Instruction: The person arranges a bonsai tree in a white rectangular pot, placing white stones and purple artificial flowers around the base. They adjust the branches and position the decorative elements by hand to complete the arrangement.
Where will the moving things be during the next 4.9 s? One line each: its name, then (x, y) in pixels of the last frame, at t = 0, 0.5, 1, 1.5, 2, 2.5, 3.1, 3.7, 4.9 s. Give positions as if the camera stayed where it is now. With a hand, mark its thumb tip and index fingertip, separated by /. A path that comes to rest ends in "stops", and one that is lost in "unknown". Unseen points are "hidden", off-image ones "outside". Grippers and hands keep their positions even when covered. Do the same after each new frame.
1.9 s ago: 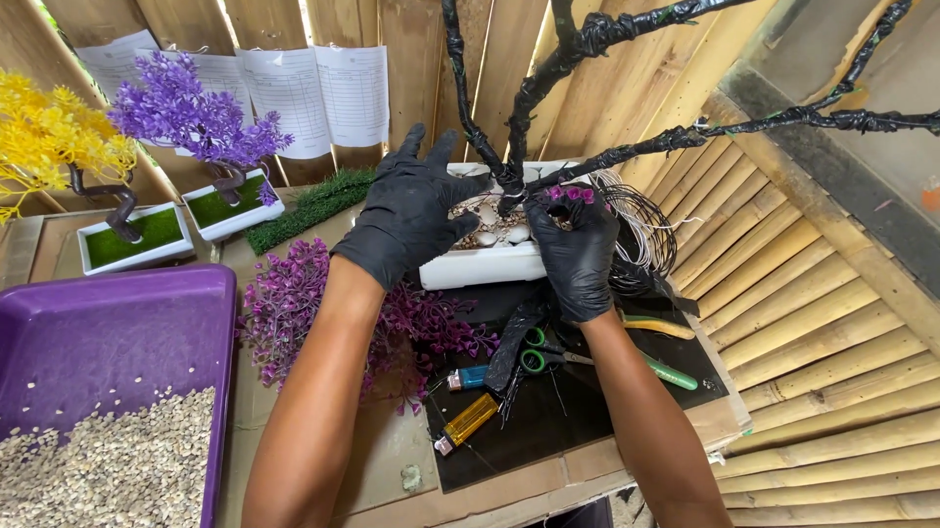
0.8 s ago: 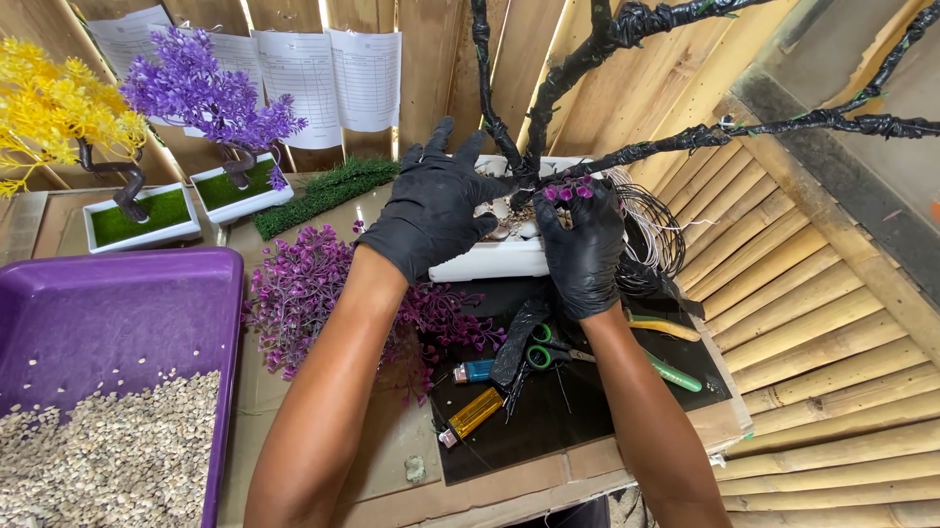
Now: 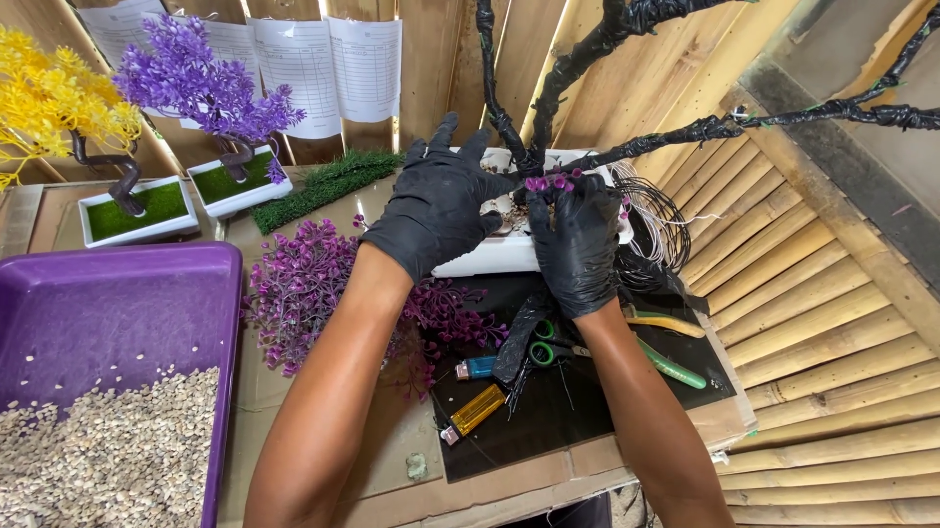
small purple artificial flower sprig: (552, 183) (565, 183) (561, 181) (555, 194) (539, 210) (527, 206) (526, 203) (545, 209) (544, 227)
right hand: (534, 192)/(552, 191) (538, 193)/(551, 194) (542, 191)/(551, 197) (538, 195)/(546, 192) (535, 210)/(546, 199) (539, 203)/(545, 198) (544, 208)/(547, 211) (532, 203)/(548, 195) (537, 209)/(543, 194)

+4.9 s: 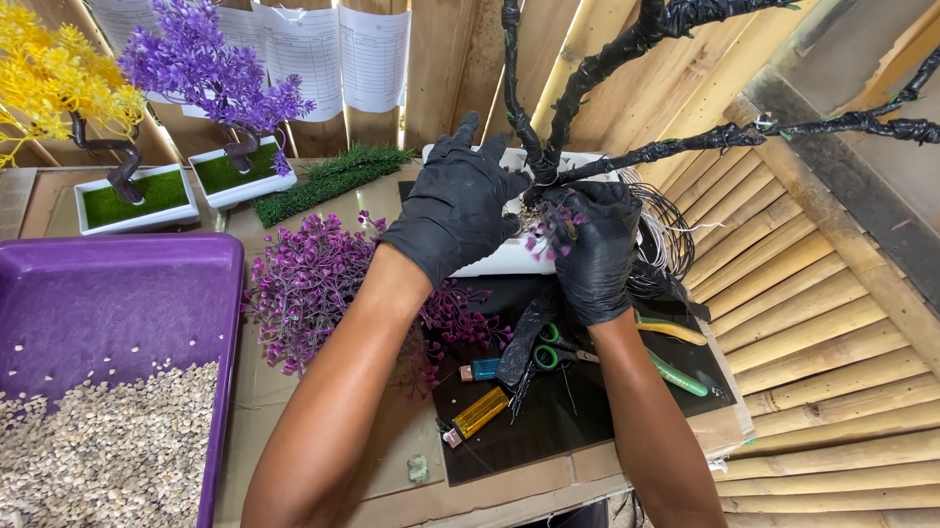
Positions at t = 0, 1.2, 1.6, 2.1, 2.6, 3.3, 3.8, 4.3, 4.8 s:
small purple artificial flower sprig: (554, 230) (561, 205) (546, 212) (539, 205) (539, 188) (555, 198) (555, 194) (532, 270) (543, 274)
left hand: (520, 231)/(528, 179) (515, 222)/(532, 177) (519, 213)/(532, 171) (531, 207)/(532, 152) (531, 203)/(528, 144) (515, 229)/(529, 176) (503, 209)/(525, 174) (492, 195)/(509, 178) (517, 227)/(543, 209)
right hand: (547, 211)/(554, 197) (556, 206)/(565, 196) (553, 209)/(567, 198) (555, 209)/(565, 208) (547, 193)/(556, 204) (554, 205)/(574, 195) (569, 208)/(566, 173) (546, 232)/(551, 225) (551, 240)/(554, 232)

